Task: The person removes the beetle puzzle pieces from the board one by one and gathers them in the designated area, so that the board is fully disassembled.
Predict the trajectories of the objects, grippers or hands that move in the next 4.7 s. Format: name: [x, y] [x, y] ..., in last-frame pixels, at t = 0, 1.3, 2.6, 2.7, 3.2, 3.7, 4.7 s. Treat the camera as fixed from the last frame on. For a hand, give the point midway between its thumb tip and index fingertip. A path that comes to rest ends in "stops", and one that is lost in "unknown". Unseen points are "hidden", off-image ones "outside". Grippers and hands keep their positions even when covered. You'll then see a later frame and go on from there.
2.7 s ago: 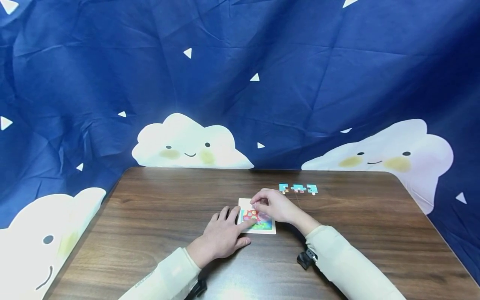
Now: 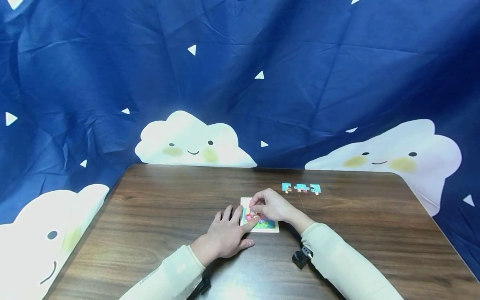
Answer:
blue and red puzzle piece: [250, 212] [256, 208] [278, 200] [280, 200] [285, 201] stops
right hand: [257, 208] [263, 203] [286, 197] [288, 197] [293, 196] [295, 194] [294, 198]

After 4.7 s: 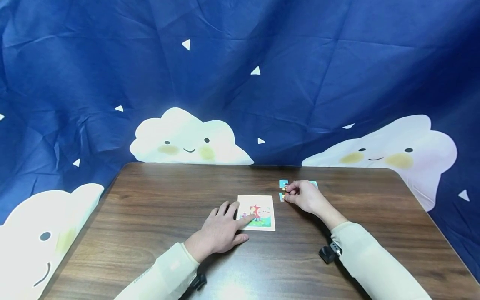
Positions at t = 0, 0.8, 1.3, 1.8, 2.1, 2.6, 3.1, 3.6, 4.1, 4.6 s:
right hand: [291, 195] [290, 196] [279, 197] [270, 198] [266, 200] [264, 202] stops

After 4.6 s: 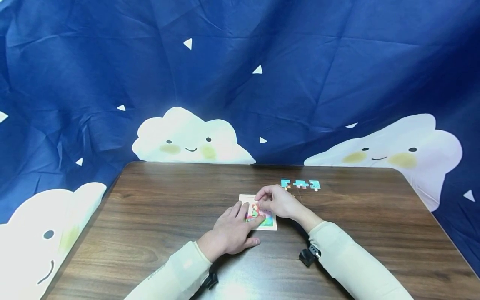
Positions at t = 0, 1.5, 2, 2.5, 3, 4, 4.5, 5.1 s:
red and green puzzle piece: [257, 208] [275, 200] [287, 199] [297, 198] [304, 196] stops
right hand: [263, 203] [280, 192] [292, 190] [302, 189] [308, 188] [308, 195] stops

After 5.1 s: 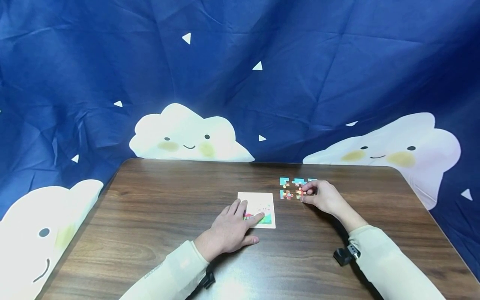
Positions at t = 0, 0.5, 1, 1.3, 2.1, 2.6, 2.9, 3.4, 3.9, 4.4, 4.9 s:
right hand: [306, 196] [306, 194] [297, 195] [289, 200] [272, 203] stops

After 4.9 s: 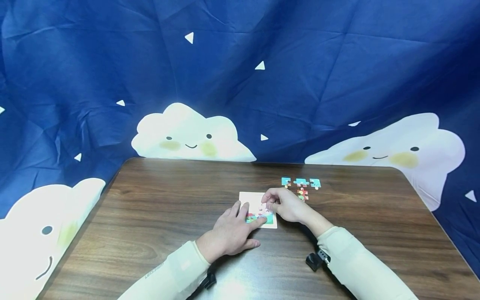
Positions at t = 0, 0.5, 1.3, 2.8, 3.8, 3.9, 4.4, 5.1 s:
pale pink puzzle piece: [265, 208] [266, 207] [269, 205] [286, 201] [301, 201] [303, 201] [310, 199] [315, 196]
right hand: [271, 204] [271, 203] [276, 201] [290, 198] [306, 197] [307, 196] [314, 194] [319, 192]

